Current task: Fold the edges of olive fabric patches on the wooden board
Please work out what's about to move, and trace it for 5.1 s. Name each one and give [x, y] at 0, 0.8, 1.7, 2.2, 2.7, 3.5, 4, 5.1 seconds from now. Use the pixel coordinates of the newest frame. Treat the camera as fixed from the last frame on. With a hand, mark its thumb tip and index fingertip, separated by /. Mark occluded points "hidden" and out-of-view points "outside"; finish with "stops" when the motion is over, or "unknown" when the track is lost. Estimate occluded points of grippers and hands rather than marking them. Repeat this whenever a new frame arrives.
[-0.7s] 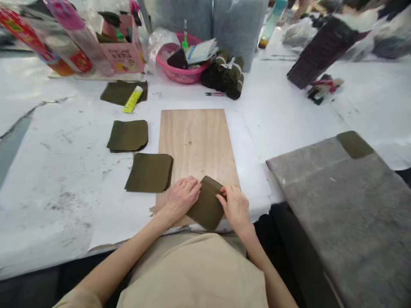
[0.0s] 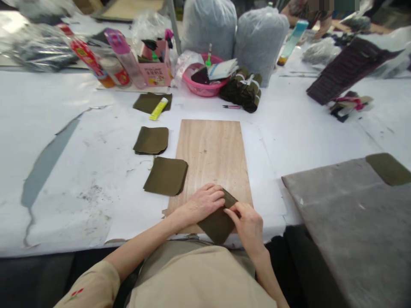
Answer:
olive fabric patch: [220, 218] [218, 214] [219, 213] [225, 213] [225, 213] [225, 213] [225, 213] [212, 213]
olive fabric patch: [166, 175] [178, 175] [168, 176] stops
left hand: [221, 206]/[223, 203] [158, 172]/[161, 172] [160, 179]/[158, 178] [235, 215]/[235, 213] [230, 211]/[231, 214] [229, 209]/[227, 211] [228, 207]/[230, 207] [204, 241]/[200, 248]
right hand: [227, 209]/[232, 215] [232, 206]/[234, 208] [250, 205]/[247, 210] [246, 209]/[240, 210] [243, 209]/[239, 211] [244, 208]/[241, 208] [242, 209]/[240, 206] [224, 199]/[224, 198]

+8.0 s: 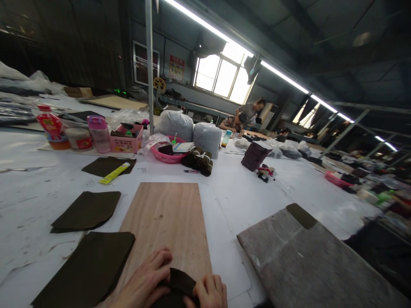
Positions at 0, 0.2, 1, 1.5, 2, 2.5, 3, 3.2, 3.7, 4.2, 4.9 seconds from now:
olive fabric patch: [177, 289] [177, 287] [170, 298] outside outside outside outside outside outside outside outside
left hand: [164, 288]/[166, 286] [163, 288]/[165, 283] [167, 276]/[165, 282] [167, 275]/[166, 278] [167, 273]/[170, 270] [164, 275]/[170, 274] [163, 279]/[169, 276] [163, 279]/[169, 276] [164, 280]/[167, 276] [165, 281]/[167, 277] [162, 294]/[175, 275]

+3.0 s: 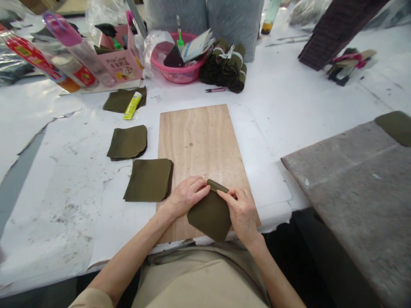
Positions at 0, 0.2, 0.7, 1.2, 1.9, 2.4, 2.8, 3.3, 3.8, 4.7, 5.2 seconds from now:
olive fabric patch: [211, 211] [211, 212] [211, 211] [210, 212] [215, 213] [217, 212] [218, 213] stops
left hand: [205, 192]/[210, 190] [205, 191]/[210, 189] [206, 192]/[209, 189] [207, 193]/[209, 190] [207, 200]/[216, 190] [206, 201]/[217, 191] [211, 202]/[220, 193] [214, 204]/[225, 195] [216, 204]/[227, 196] [221, 207]/[232, 199] [219, 206]/[230, 198]
right hand: [228, 197]/[218, 192] [227, 197]/[218, 192] [226, 198]/[218, 192] [226, 198]/[218, 192] [226, 198]/[216, 191] [231, 199]/[226, 196] [233, 201]/[226, 196] [236, 203]/[230, 198] [238, 204]/[235, 202] [243, 210]/[236, 201] [242, 210]/[234, 200]

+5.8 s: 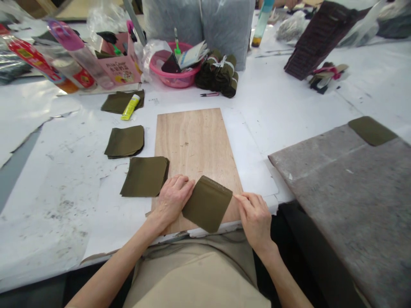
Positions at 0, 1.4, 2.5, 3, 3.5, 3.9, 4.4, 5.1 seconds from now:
olive fabric patch: [145, 176] [153, 174] [210, 207] stops
left hand: [193, 187]/[195, 184] [125, 174]/[129, 172] [206, 191]/[206, 184] [206, 191]/[206, 180] [205, 180]/[201, 183] [206, 179]/[201, 182] [209, 199]/[201, 191] [202, 193]/[201, 195]
right hand: [238, 201]/[232, 196] [222, 194]/[222, 188] [218, 193]/[217, 189] [211, 191]/[210, 189] [212, 191]/[210, 190] [213, 195]/[209, 194] [214, 194]/[211, 195] [220, 195]/[224, 196]

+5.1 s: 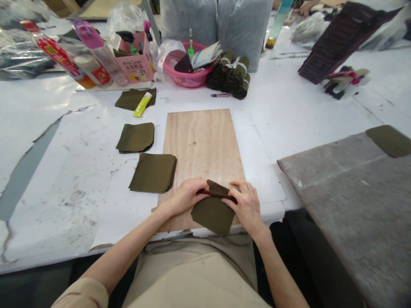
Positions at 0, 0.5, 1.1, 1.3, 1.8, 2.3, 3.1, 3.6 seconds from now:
left hand: [208, 193]/[206, 195] [209, 193]/[207, 193] [211, 190]/[213, 192] [209, 191]/[209, 193] [209, 191]/[208, 192] [209, 189]/[212, 188] [206, 192]/[211, 190] [208, 192]/[209, 191]
right hand: [225, 197]/[229, 198] [233, 201]/[236, 203] [234, 203]/[234, 201] [232, 205]/[232, 204] [230, 210]/[230, 201] [226, 199]/[224, 196] [227, 200]/[220, 193] [227, 200]/[218, 193]

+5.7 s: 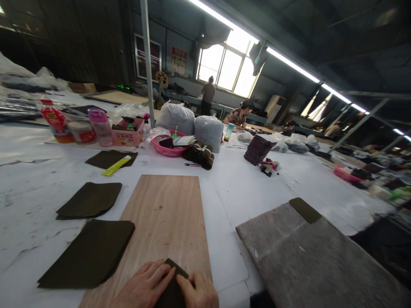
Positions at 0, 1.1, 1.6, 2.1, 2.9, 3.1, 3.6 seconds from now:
olive fabric patch: [172, 288] outside outside stops
left hand: [160, 277]/[175, 271] [162, 293]/[176, 274] [166, 296]/[180, 279] [170, 297]/[184, 282] [172, 301]/[190, 285] [173, 301]/[190, 287] [174, 304]/[193, 291]
right hand: [185, 278]/[179, 279] [189, 293]/[182, 283] [192, 295]/[186, 287] [194, 298]/[188, 290] [196, 303]/[192, 297] [197, 305]/[192, 297] outside/[193, 297]

